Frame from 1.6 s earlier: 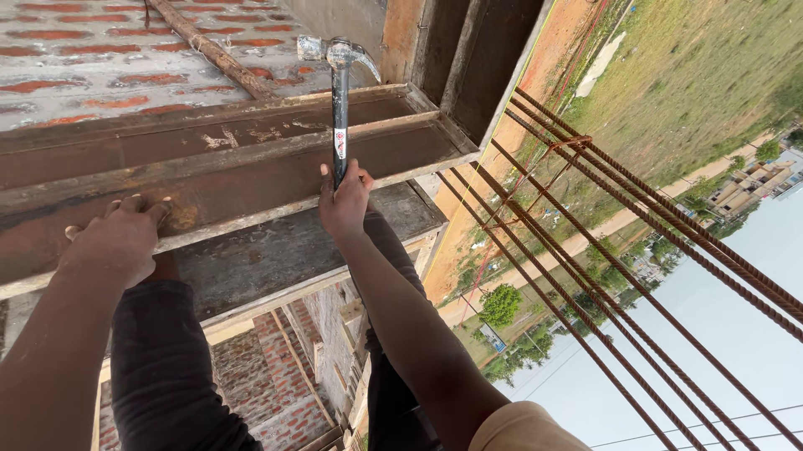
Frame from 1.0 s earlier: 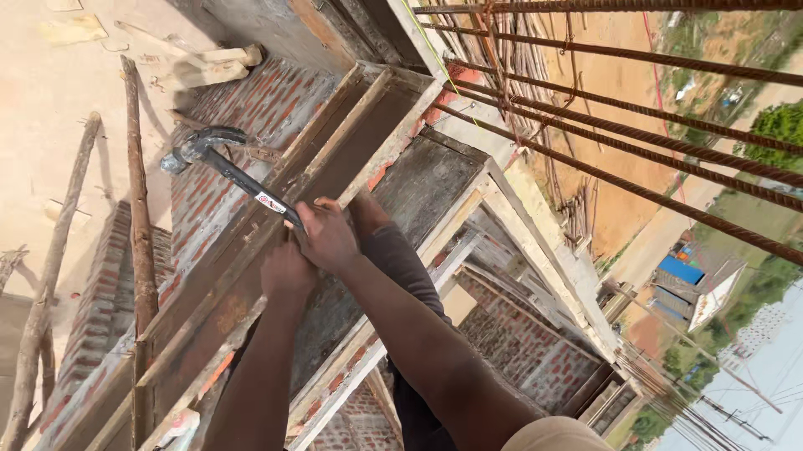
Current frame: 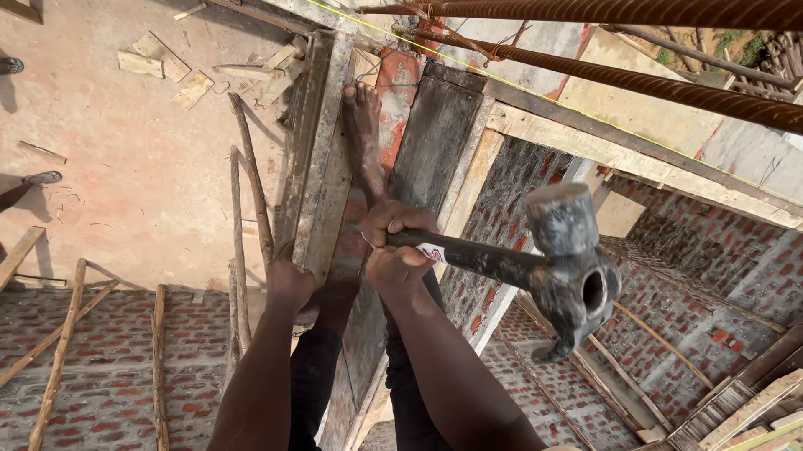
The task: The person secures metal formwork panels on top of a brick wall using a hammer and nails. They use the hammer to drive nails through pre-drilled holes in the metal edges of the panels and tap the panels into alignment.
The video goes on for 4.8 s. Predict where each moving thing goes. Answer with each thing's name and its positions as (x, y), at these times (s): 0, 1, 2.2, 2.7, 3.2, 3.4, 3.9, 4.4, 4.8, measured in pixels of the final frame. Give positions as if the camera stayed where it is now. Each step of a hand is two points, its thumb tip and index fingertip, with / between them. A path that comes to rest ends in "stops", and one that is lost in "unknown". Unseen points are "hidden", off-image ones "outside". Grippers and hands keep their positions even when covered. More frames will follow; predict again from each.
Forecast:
claw hammer with black handle: (508, 266) (563, 342) (299, 105) (353, 96) (350, 105) (324, 143) (319, 155) (315, 157) (332, 143)
long rusty metal formwork panel: (307, 163) (302, 203) (281, 285) (321, 279) (322, 279) (320, 283) (315, 282) (316, 278) (323, 277)
left hand: (300, 269)/(294, 236) (312, 264)/(299, 231) (338, 269)/(325, 237) (371, 266)/(357, 234) (370, 264)/(355, 231) (367, 263)/(355, 232) (367, 264)/(351, 230) (365, 258)/(351, 226) (368, 254)/(356, 228)
right hand: (411, 263)/(393, 236) (460, 283)/(439, 242) (347, 151)/(358, 115) (385, 89)/(376, 72) (386, 94)/(384, 88) (370, 158)/(368, 133) (359, 189)/(363, 172) (352, 182)/(361, 175) (363, 174)/(370, 166)

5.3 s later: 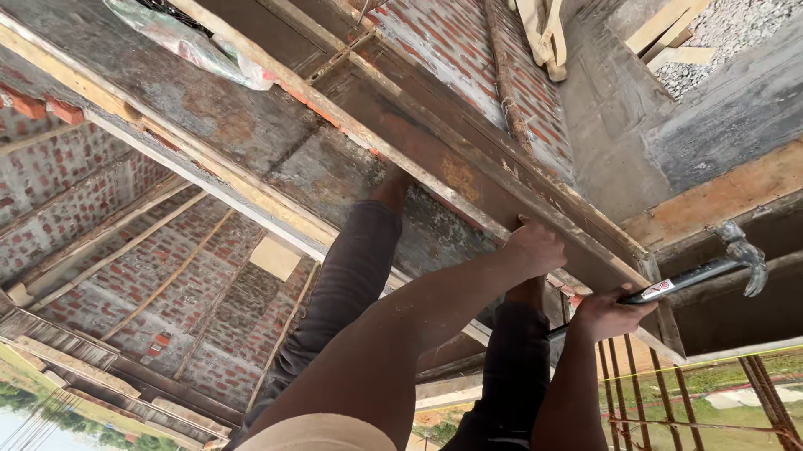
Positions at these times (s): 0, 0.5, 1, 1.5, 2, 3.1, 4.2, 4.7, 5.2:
claw hammer with black handle: (684, 281) (701, 303) (721, 307) (706, 307) (709, 302) (654, 258) (635, 288) (689, 257) (689, 259)
long rusty metal formwork panel: (452, 157) (463, 164) (477, 166) (474, 168) (477, 173) (491, 179) (546, 219) stops
plastic bag of nails: (194, 38) (194, 38) (242, 58) (286, 103) (305, 133) (305, 133) hidden hidden hidden
steel nail: hidden hidden hidden hidden hidden (286, 165) (620, 225) (617, 230) (620, 234)
left hand: (546, 263)/(546, 261) (293, 87)/(250, 65) (298, 113)/(300, 102) (389, 129)/(387, 118) (334, 111)/(323, 108) (292, 187)/(293, 192) (617, 234)/(614, 230) (614, 236)/(613, 225) (616, 238)/(616, 222)
right hand: (629, 283)/(662, 298) (643, 301)/(672, 314) (659, 306)/(693, 322) (646, 298)/(667, 308) (650, 297)/(687, 310) (611, 267)/(614, 279) (623, 287)/(630, 284) (671, 297)/(684, 286) (680, 290)/(688, 279)

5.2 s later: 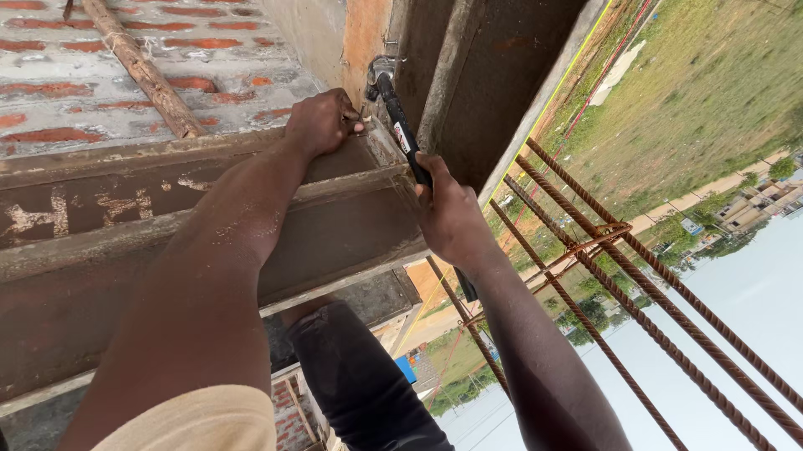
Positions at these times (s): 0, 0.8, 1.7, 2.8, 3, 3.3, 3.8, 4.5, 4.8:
claw hammer with black handle: (399, 125) (396, 101) (421, 119) (417, 85) outside (425, 79) (395, 81) (620, 60) hidden
long rusty metal formwork panel: (163, 251) (163, 251) (85, 276) (119, 261) (126, 262) (117, 259) (119, 270) stops
left hand: (361, 125)/(346, 105) (357, 128)/(342, 111) (220, 302)/(224, 253) (213, 315)/(225, 272) (212, 318)/(223, 270) (218, 321)/(229, 287) (226, 320)/(233, 287) (213, 308)/(225, 274) (216, 310)/(224, 281)
right hand: (422, 181)/(422, 153) (425, 177)/(425, 141) (432, 204)/(443, 191) (435, 172)/(449, 169) (530, 114)/(543, 117) (445, 171)/(467, 154) (444, 182)/(456, 153) (567, 122)/(606, 90) outside

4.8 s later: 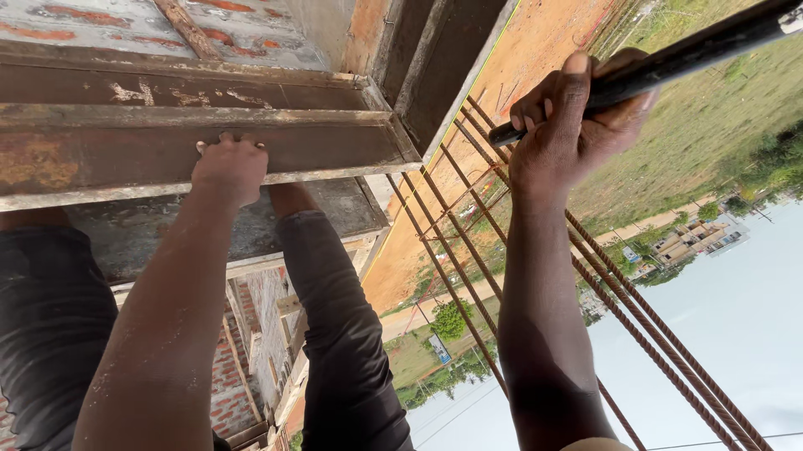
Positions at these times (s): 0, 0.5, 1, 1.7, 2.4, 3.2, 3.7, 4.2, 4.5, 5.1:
claw hammer with black handle: (690, 53) (403, 88) (388, 100) (390, 74) outside (401, 92) (396, 96) (399, 76) (409, 89) outside
long rusty metal formwork panel: (188, 125) (176, 130) (170, 129) (151, 139) (164, 138) (156, 139) (154, 141) (159, 139) (101, 124) outside
left hand: (244, 184)/(253, 165) (253, 195)/(263, 169) (250, 191)/(256, 175) (256, 192)/(262, 173) (257, 187)/(265, 172) (265, 188)/(273, 165) (269, 186)/(273, 163) (267, 189)/(273, 169) (298, 160)/(301, 153) (196, 170)/(196, 138)
right hand: (589, 63)/(630, 58) (414, 127)/(426, 108) (409, 159)/(419, 137) (422, 135)/(429, 117) (486, 49)/(499, 47) (437, 145)/(445, 112) (437, 137)/(445, 117) (444, 137)/(449, 109) (442, 132)/(451, 114) (154, 138)/(162, 109)

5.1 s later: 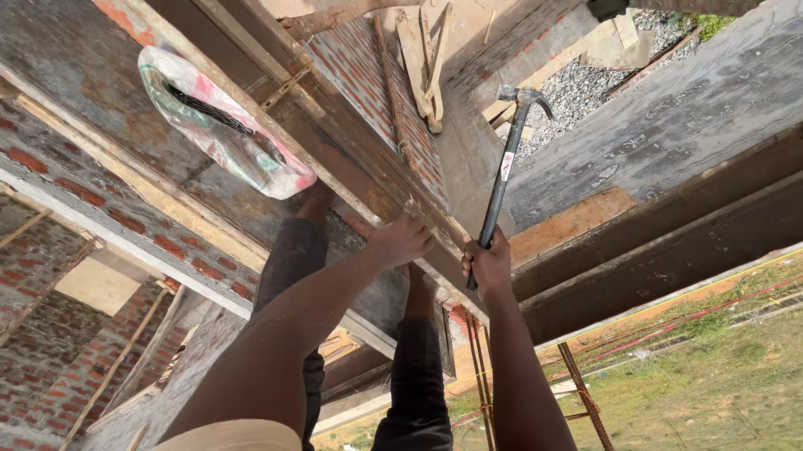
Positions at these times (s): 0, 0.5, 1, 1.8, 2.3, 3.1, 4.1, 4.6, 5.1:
claw hammer with black handle: (508, 160) (432, 17) (394, 33) outside (360, 63) (350, 176) (316, 142) (356, 166) (342, 189)
long rusty metal formwork panel: (333, 132) (326, 124) (333, 131) (334, 132) (340, 139) (397, 46) stops
left hand: (414, 248)/(430, 235) (166, 44)/(189, 28) (189, 54)/(197, 57) (189, 61)/(192, 60) (198, 81)/(207, 83) (251, 162)/(247, 144) (205, 76)/(197, 72) (194, 41)/(200, 43) (210, 74)/(217, 79)
right hand: (466, 237)/(476, 229) (405, 101)/(420, 96) (395, 105)/(422, 92) (441, 61)/(461, 58) (389, 152)/(400, 133) (348, 244)/(360, 245) (311, 206)/(319, 205) (344, 231)/(354, 231) (328, 237)/(338, 240)

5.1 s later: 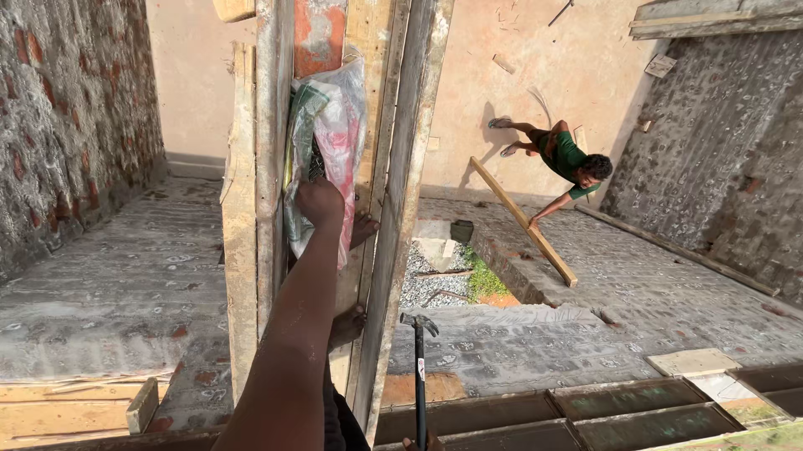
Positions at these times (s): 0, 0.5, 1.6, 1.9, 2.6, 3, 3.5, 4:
claw hammer with black handle: (420, 370) (457, 363) (567, 267) (566, 259) (563, 241) (506, 319) (465, 386) (429, 322)
steel nail: hidden hidden (291, 163) (303, 124) (297, 201) (233, 342) (400, 234) (431, 170)
left hand: (318, 181)/(314, 183) (266, 307)/(255, 310) (313, 131)/(296, 123) (310, 93)/(288, 105) (285, 208)/(273, 204) (235, 352)/(232, 346) (400, 240)/(406, 224) (433, 174)/(430, 172)
right hand: (396, 404)/(405, 409) (437, 373)/(445, 379) (545, 308)/(548, 317) (546, 314)/(548, 323) (539, 294)/(556, 281) (478, 365)/(477, 364) (431, 435)/(435, 423) (414, 378)/(413, 374)

